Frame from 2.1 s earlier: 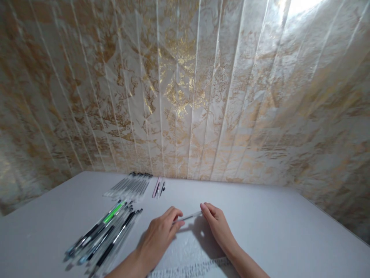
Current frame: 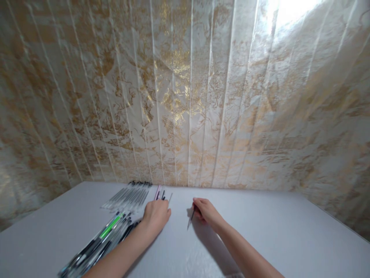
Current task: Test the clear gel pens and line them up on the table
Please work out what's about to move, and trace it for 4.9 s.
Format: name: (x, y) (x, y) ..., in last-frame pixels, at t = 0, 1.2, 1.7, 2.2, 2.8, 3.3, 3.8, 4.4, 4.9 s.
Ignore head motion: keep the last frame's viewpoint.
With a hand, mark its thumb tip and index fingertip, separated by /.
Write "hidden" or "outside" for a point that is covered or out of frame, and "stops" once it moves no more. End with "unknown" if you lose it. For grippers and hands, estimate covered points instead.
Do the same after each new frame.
black ink refill: (191, 217) hidden (167, 197) (166, 199) stops
left hand: (168, 208)/(166, 209) (165, 206)/(165, 205) (163, 207)/(165, 201) (156, 196)/(162, 189) (163, 193)/(163, 184) unknown
right hand: (191, 196)/(193, 209) (168, 194)/(170, 188) (173, 193)/(168, 188) (177, 196)/(173, 189) (171, 197)/(171, 191) (179, 199)/(173, 189) (168, 203)/(168, 193) (167, 202)/(167, 194) (163, 208)/(165, 194)

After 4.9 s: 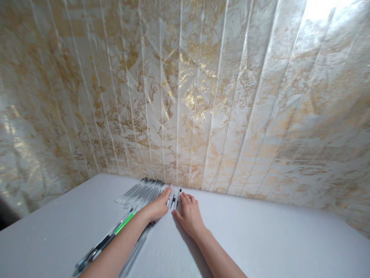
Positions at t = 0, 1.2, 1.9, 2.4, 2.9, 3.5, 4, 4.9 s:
clear gel pen barrel: hidden hidden hidden (142, 257) (198, 214) (200, 223) (203, 222) (204, 225)
right hand: (176, 210)/(178, 196) (199, 172)/(197, 165) (255, 159)/(259, 157) outside unknown

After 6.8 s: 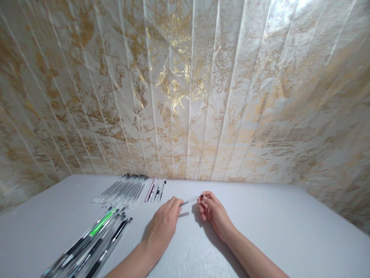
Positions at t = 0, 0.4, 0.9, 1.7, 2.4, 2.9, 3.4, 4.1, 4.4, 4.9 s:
clear gel pen barrel: (186, 203) (184, 207) (181, 202) (167, 192) (167, 192) hidden hidden hidden hidden hidden
black ink refill: hidden hidden (187, 201) (190, 207) (169, 193) stops
left hand: (178, 208)/(183, 210) (179, 211)/(187, 206) (180, 205)/(178, 203) (166, 202)/(165, 197) (164, 202)/(167, 196) (161, 199)/(165, 195) (162, 187)/(170, 179) (150, 180)/(152, 171) (152, 183)/(152, 174) (152, 187)/(151, 177)
right hand: (202, 197)/(202, 199) (196, 201)/(194, 202) (198, 199)/(198, 201) (188, 187)/(193, 192) (175, 190)/(171, 190) (176, 192)/(169, 189) (169, 195)/(168, 190) (161, 224)/(156, 222) (178, 198)/(171, 196) (180, 194)/(172, 188)

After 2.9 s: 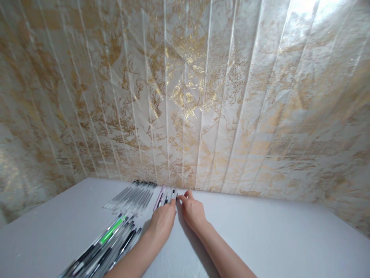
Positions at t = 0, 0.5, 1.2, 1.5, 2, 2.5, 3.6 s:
left hand: (170, 210)/(174, 205) (172, 197)/(180, 188) (161, 189)/(163, 179) (162, 192)/(163, 182) (162, 196)/(160, 185) (163, 196)/(161, 186) (165, 199)/(161, 188)
right hand: (185, 203)/(178, 198) (179, 206)/(177, 200) (170, 237)/(165, 235) (187, 210)/(180, 207) (189, 205)/(181, 199) stops

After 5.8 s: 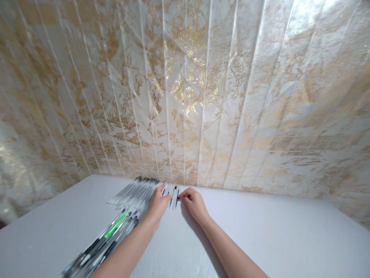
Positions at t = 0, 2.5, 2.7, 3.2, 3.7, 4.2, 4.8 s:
clear gel pen barrel: hidden (200, 212) (198, 216) (198, 220) (198, 220) (199, 217) (201, 218)
right hand: (187, 200)/(179, 199) (230, 227)/(233, 249) (213, 204)/(220, 221) (212, 209)/(220, 224) (212, 208)/(222, 222) (215, 205)/(224, 219) (215, 205)/(225, 219)

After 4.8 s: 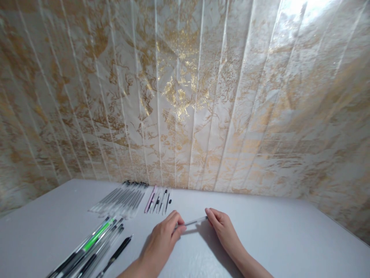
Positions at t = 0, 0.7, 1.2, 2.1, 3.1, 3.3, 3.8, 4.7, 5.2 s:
clear gel pen barrel: (190, 223) (192, 226) (191, 219) (188, 225) (184, 219) (182, 218) (177, 221) (172, 205) hidden
black ink refill: hidden hidden hidden hidden hidden (190, 215) (212, 219) (177, 207) (173, 205)
left hand: (182, 227)/(183, 232) (182, 225)/(185, 231) (180, 225)/(181, 235) (181, 230)/(181, 227) (181, 222)/(184, 218) (181, 220)/(182, 221) (170, 230)/(170, 230) (169, 220)/(173, 208) (166, 217)/(174, 208)
right hand: (205, 208)/(215, 223) (206, 208)/(211, 222) (206, 210)/(208, 221) (203, 212)/(210, 224) (203, 210)/(202, 216) (207, 207)/(203, 210) (221, 196)/(220, 205) (183, 207)/(174, 204) (181, 209)/(171, 204)

